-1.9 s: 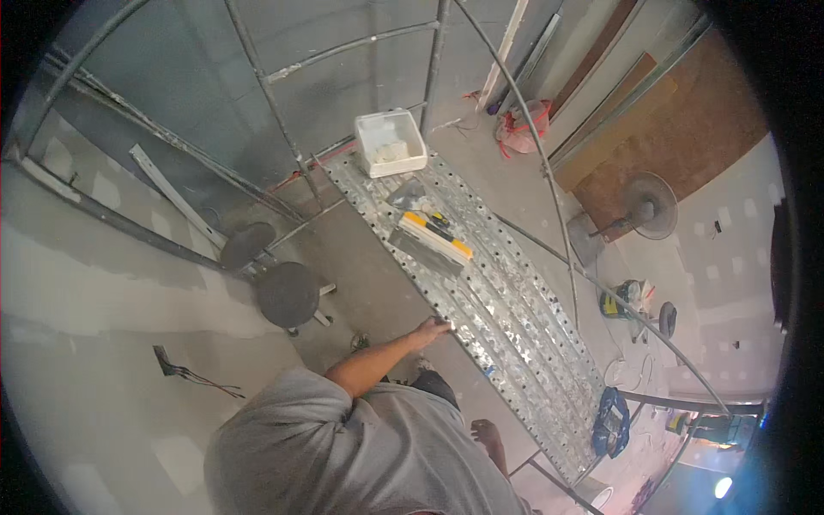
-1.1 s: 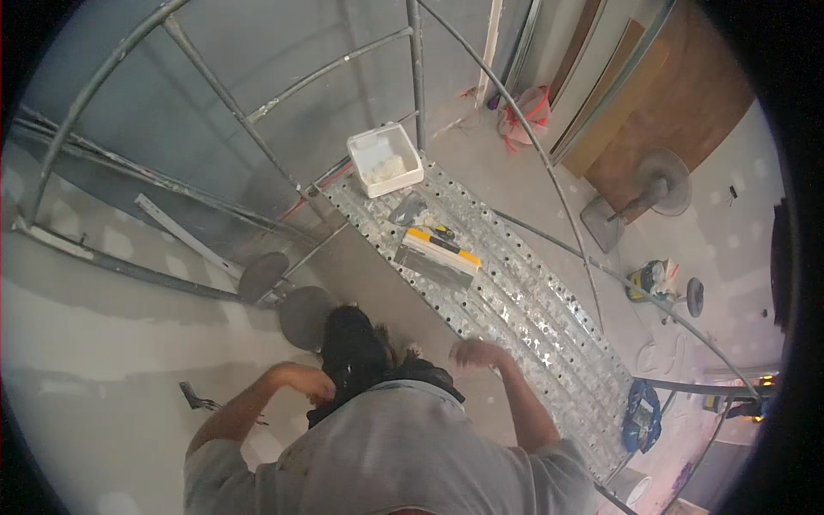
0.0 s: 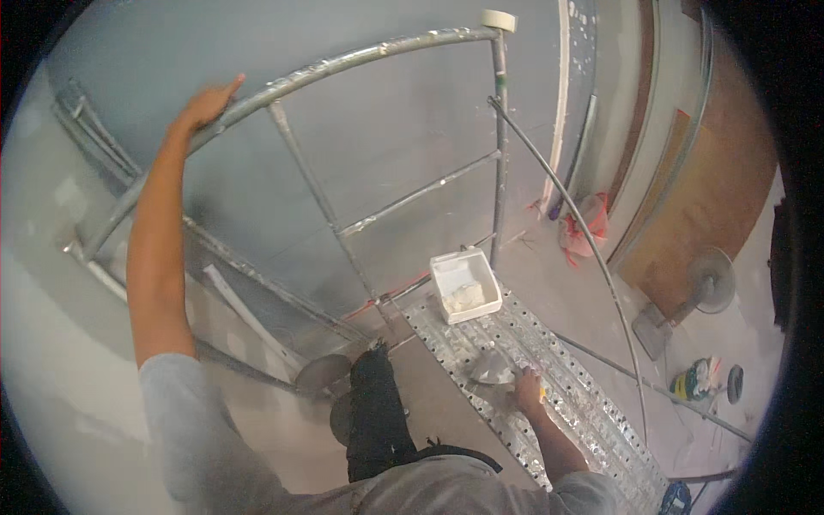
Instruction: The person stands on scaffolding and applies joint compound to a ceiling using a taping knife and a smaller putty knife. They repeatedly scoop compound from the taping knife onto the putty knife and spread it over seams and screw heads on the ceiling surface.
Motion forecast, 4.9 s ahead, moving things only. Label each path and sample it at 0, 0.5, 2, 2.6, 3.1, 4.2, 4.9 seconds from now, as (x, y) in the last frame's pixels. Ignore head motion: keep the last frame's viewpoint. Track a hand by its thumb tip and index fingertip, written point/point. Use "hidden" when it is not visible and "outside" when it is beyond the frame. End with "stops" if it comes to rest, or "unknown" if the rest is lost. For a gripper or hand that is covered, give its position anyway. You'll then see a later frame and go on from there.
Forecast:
wide taping knife with yellow and black grip: (530, 397) (540, 64) (377, 46) (434, 88) (419, 397) (496, 324) (499, 329)
small putty knife: (500, 370) (569, 92) (361, 43) outside (499, 240) (467, 291) (481, 285)
left hand: (244, 76)/(231, 87) (239, 119)/(221, 135) (249, 165)/(234, 166) (496, 121)/(386, 156) (479, 413)/(460, 424) (489, 325)/(478, 336) (488, 324)/(474, 340)
right hand: (507, 394)/(519, 381) (584, 75)/(586, 55) (396, 39)/(384, 32) (448, 34)/(441, 39) (531, 264)/(534, 270) (475, 290)/(478, 290) (486, 272)/(478, 276)

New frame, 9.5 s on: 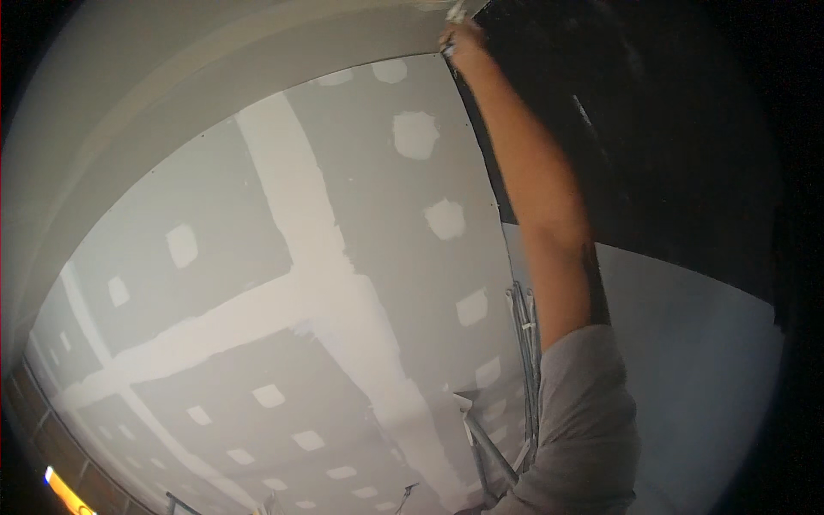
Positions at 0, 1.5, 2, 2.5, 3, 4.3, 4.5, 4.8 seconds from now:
wide taping knife with yellow and black grip: (264, 509) (308, 470) (303, 483) (312, 492) (273, 493) (267, 507) (265, 510) outside
small putty knife: (455, 18) (353, 466) (363, 503) (373, 455) (421, 57) (319, 46) (424, 29) (441, 21)
left hand: outside (290, 467)/(310, 463) (285, 480)/(295, 476) (288, 485)/(306, 479) (260, 511)/(279, 507) outside outside outside
right hand: (443, 23)/(444, 17) (386, 476)/(364, 468) (383, 510)/(378, 508) (400, 468)/(384, 464) (420, 76)/(423, 68) (315, 63)/(318, 56) (401, 41)/(402, 37) (426, 24)/(427, 11)

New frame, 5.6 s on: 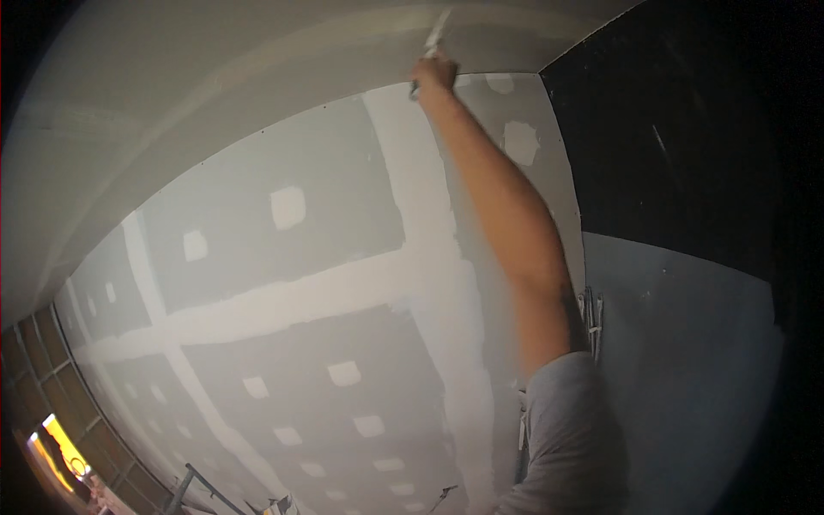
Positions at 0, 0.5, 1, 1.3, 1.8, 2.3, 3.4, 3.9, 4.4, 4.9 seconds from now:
wide taping knife with yellow and black grip: (278, 507) (295, 509) outside outside (248, 504) (296, 471) (339, 490) (336, 503) outside (329, 504)
small putty knife: (434, 42) (418, 32) (531, 27) (465, 27) (221, 248) (347, 466) (371, 451) (430, 467) outside (391, 465)
left hand: outside outside outside outside (241, 507)/(259, 500) (286, 468)/(302, 469) (318, 486)/(333, 484) (317, 496)/(331, 496) (322, 507)/(330, 503) (307, 497)/(317, 492)
right hand: (424, 56)/(429, 43) (412, 48)/(422, 36) (512, 38)/(515, 24) (444, 43)/(447, 25) (251, 277)/(242, 256) (392, 473)/(360, 467) (384, 476)/(374, 465) (447, 484)/(429, 470) outside (418, 476)/(402, 468)

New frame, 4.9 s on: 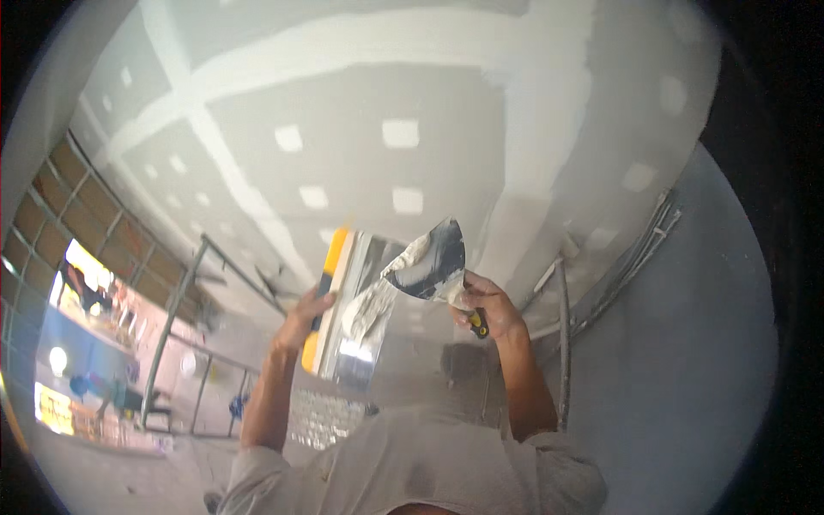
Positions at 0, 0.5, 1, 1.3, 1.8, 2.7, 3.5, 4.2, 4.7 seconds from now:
wide taping knife with yellow and black grip: (352, 306) (310, 296) (269, 319) (271, 328) (273, 355) (223, 305) (306, 263) (281, 323) (220, 340)
small putty knife: (438, 273) hidden hidden hidden hidden (246, 144) (359, 282) outside hidden
left hand: (330, 297)/(339, 287) (296, 316)/(321, 313) (262, 354)/(281, 345) (270, 362)/(290, 354) (270, 381)/(295, 371) (206, 313)/(220, 297) (290, 273)/(288, 257) (264, 330)/(265, 318) (213, 352)/(219, 345)
right hand: (465, 297)/(447, 280) outside unknown

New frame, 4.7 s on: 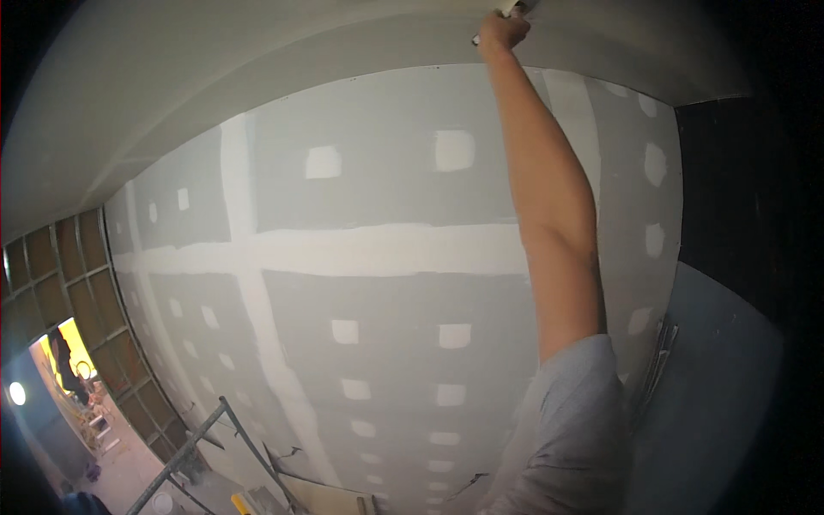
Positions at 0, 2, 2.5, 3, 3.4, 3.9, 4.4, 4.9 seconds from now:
wide taping knife with yellow and black grip: (254, 503) (293, 455) (305, 470) (306, 467) (304, 473) (311, 474) (286, 450) (328, 451)
small putty knife: (510, 12) (401, 475) (345, 485) (305, 499) (338, 466) (354, 492) (379, 486) (370, 458)
left hand: (245, 513)/(251, 508) (281, 452)/(277, 445) (281, 462)/(286, 457) (283, 470)/(288, 461) (281, 471)/(279, 463) (285, 464)/(305, 464) (262, 450)/(262, 442) (308, 465)/(300, 448)
right hand: (493, 16)/(505, 15) (417, 486)/(406, 483) (365, 503)/(355, 488) outside/(316, 498) (355, 488)/(342, 469) (389, 496)/(362, 487) (400, 498)/(389, 494) (386, 471)/(375, 465)

